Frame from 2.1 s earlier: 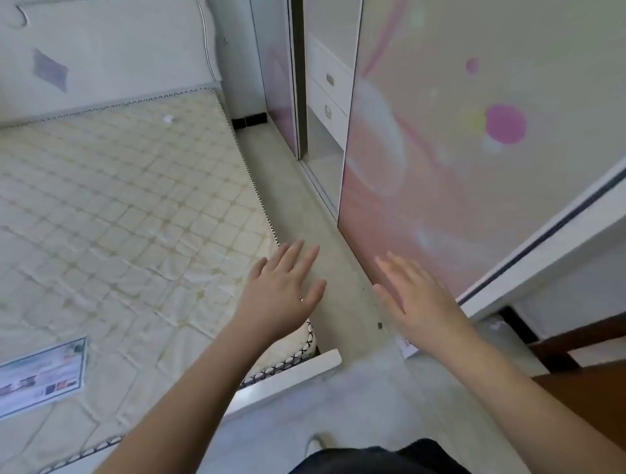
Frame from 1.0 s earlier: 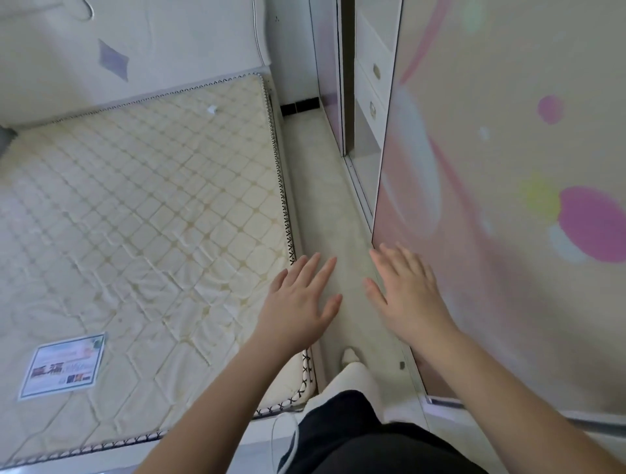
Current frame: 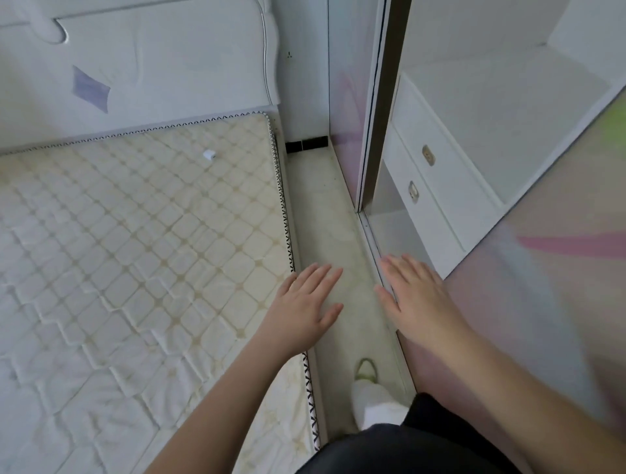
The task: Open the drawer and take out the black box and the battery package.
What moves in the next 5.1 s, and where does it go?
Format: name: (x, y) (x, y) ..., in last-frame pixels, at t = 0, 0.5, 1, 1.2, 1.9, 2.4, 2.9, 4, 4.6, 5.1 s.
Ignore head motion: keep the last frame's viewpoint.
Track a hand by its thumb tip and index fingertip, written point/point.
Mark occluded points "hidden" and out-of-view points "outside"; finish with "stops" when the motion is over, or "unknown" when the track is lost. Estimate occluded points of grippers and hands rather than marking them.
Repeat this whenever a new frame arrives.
white wardrobe drawer: (430, 158) (430, 158) (430, 158) (430, 158) (430, 158) (430, 149) (427, 138) (416, 114) (411, 106) (411, 106)
black box (outer sleeve): hidden hidden hidden hidden hidden hidden hidden (422, 93) (422, 93) (420, 110)
green battery package: hidden hidden hidden hidden hidden hidden hidden (438, 151) (428, 169) (428, 190)
left hand: (340, 302)/(339, 265) (325, 208)/(325, 189) (336, 166)/(339, 154) (357, 157)/(362, 146) (409, 147)/(420, 141) (414, 149)/(422, 153) (422, 146)/(417, 149) (408, 132)/(401, 142) (416, 150)/(416, 150) (413, 172)/(408, 161)
right hand: (380, 286)/(381, 259) (360, 184)/(362, 174) (366, 156)/(374, 156) (384, 144)/(394, 147) (417, 160)/(434, 161) (427, 157)/(430, 167) (431, 153)/(421, 154) (434, 151)/(436, 166) (421, 166)/(433, 178) (419, 183)/(432, 202)

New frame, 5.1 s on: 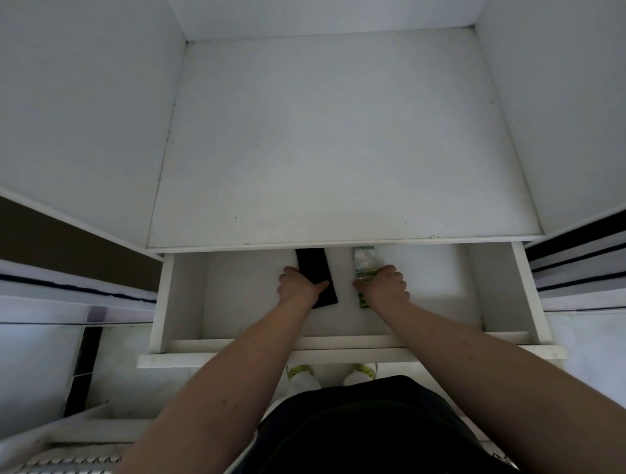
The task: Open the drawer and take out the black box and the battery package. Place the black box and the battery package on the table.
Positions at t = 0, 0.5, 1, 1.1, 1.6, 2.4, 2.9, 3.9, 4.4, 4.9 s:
black box (outer sleeve): (316, 276) (318, 276) (329, 280) (332, 282) (360, 298) (428, 350) outside outside outside outside
green battery package: (366, 274) (366, 275) (371, 278) (375, 282) (388, 294) (454, 337) outside outside outside outside
left hand: (329, 281)/(292, 274) (331, 282)/(294, 277) (334, 290)/(322, 282) (335, 294)/(323, 283) (336, 305)/(332, 293) (379, 335)/(382, 312) (513, 400)/(539, 383) outside outside outside
right hand: (354, 282)/(384, 275) (353, 282)/(388, 273) (355, 283)/(361, 281) (360, 287)/(362, 287) (388, 277)/(381, 293) (468, 325)/(449, 339) outside outside outside outside

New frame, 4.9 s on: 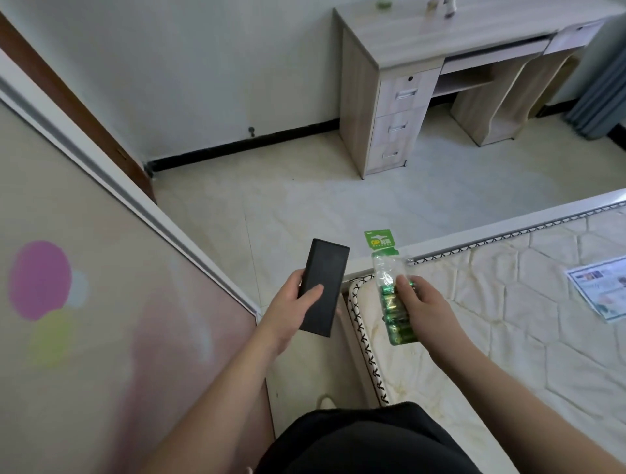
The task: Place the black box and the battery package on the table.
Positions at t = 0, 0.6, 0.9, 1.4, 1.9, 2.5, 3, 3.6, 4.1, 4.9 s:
black box (outer sleeve): (323, 287) (312, 243) (302, 200) (298, 147) (292, 99) (322, 63) (385, 29) outside outside outside
green battery package: (392, 286) (369, 229) (358, 192) (351, 143) (336, 119) (366, 83) (433, 45) (455, 10) outside outside
left hand: (322, 285)/(320, 275) (314, 240)/(310, 233) (301, 198)/(301, 195) (298, 144)/(301, 143) (291, 96)/(297, 96) (321, 58)/(328, 60) (385, 24)/(390, 25) outside outside outside
right hand: (399, 277)/(390, 288) (374, 217)/(368, 227) (363, 179)/(358, 190) (357, 131)/(353, 143) (340, 110)/(336, 120) (373, 75)/(366, 84) (441, 36)/(432, 48) (460, 3)/(452, 13) outside outside

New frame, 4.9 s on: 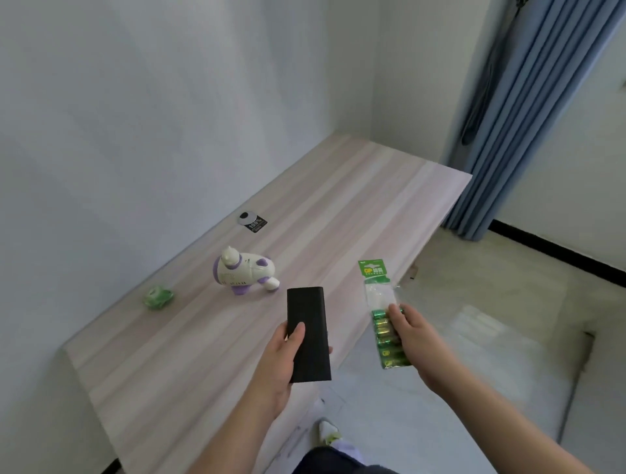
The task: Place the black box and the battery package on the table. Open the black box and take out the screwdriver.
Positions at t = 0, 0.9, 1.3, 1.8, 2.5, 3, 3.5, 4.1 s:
black box (outer sleeve): (309, 333) (296, 315) (305, 312) (303, 310) (301, 299) (296, 307) stops
green battery package: (383, 313) (329, 267) (326, 262) stops
left hand: (303, 323)/(310, 319) (295, 311)/(287, 311) (305, 310)/(295, 307) (302, 307)/(295, 303) (290, 306)/(280, 303) (288, 312)/(285, 330) (286, 317)/(279, 339) (284, 318)/(275, 338)
right hand: (390, 305)/(382, 318) (330, 264)/(331, 265) (327, 261)/(333, 260) (336, 255)/(337, 252) (318, 281)/(310, 277) (325, 288)/(315, 282) (323, 289)/(316, 285) (313, 285)/(314, 285)

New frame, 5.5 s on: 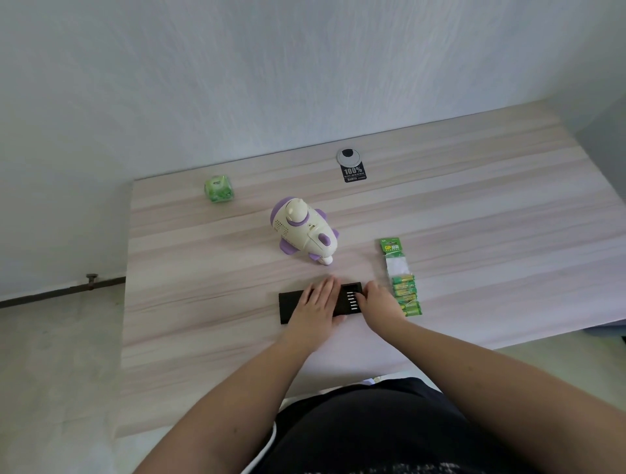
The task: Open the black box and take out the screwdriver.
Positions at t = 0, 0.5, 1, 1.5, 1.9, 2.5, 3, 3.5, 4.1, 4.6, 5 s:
black box (outer sleeve): (313, 304) (308, 305) (285, 309) (278, 313) (273, 317) (269, 320) (262, 326) (260, 329) (262, 324) stops
black screwdriver bit tray: (353, 299) (349, 300) (337, 302) (333, 302) (330, 303) (331, 304) (330, 303) (333, 305) (338, 308) (335, 307) (342, 305)
left hand: (343, 315)/(332, 289) (335, 316)/(329, 289) (313, 318)/(307, 289) (306, 323)/(300, 293) (292, 330)/(290, 299) (284, 334)/(282, 306) (288, 330)/(283, 298) (300, 335)/(302, 302) (307, 337)/(318, 302) (315, 339)/(319, 303) (324, 335)/(326, 299)
right hand: (358, 291)/(367, 296) (369, 309)/(365, 299) (374, 306)/(365, 295) (357, 296)/(360, 293) (370, 307)/(363, 294) (372, 306)/(364, 292) (362, 290)/(368, 299) (360, 305)/(362, 291) (365, 314)/(356, 313) (355, 312)/(354, 311) (352, 311)/(359, 303)

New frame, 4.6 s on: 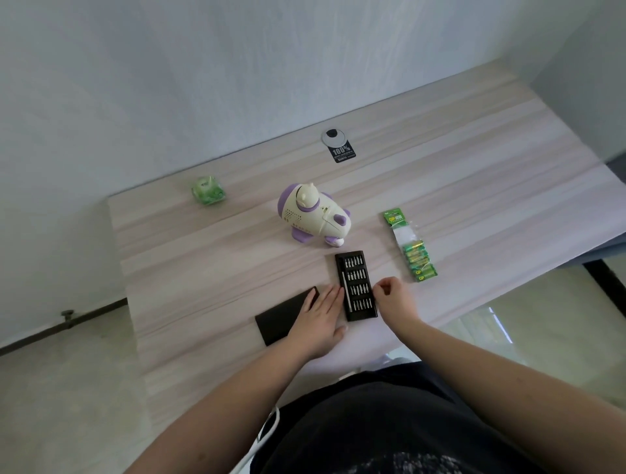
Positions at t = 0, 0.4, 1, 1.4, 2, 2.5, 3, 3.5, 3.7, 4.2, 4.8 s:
black screwdriver bit tray: (356, 285) (362, 282) (370, 282) (360, 283) (353, 282) (355, 282) (355, 283) (348, 285) (344, 286) (338, 291) (335, 293)
slim silver screwdriver: (347, 292) (347, 292) (347, 292) (347, 292) (347, 292) (347, 292) (347, 292) (347, 292) (347, 292) (338, 292) (335, 287)
small screwdriver bit: hidden hidden hidden hidden hidden hidden (354, 272) (355, 276) (351, 278) (343, 281) (345, 283)
left hand: (345, 320)/(340, 284) (351, 314)/(346, 280) (368, 317)/(356, 284) (361, 316)/(347, 285) (359, 293)/(335, 269) (360, 297)/(337, 269) (362, 297)/(337, 271) (349, 300)/(331, 272) (349, 313)/(327, 273) (342, 312)/(320, 281) (332, 301)/(318, 278)
right hand: (377, 285)/(375, 286) (373, 285)/(377, 277) (385, 285)/(383, 276) (376, 290)/(364, 278) (363, 279)/(352, 269) (355, 272)/(351, 270) (355, 270)/(357, 273) (356, 274)/(357, 276) (351, 276)/(353, 278) (344, 279)/(346, 282) (345, 282)/(346, 285)

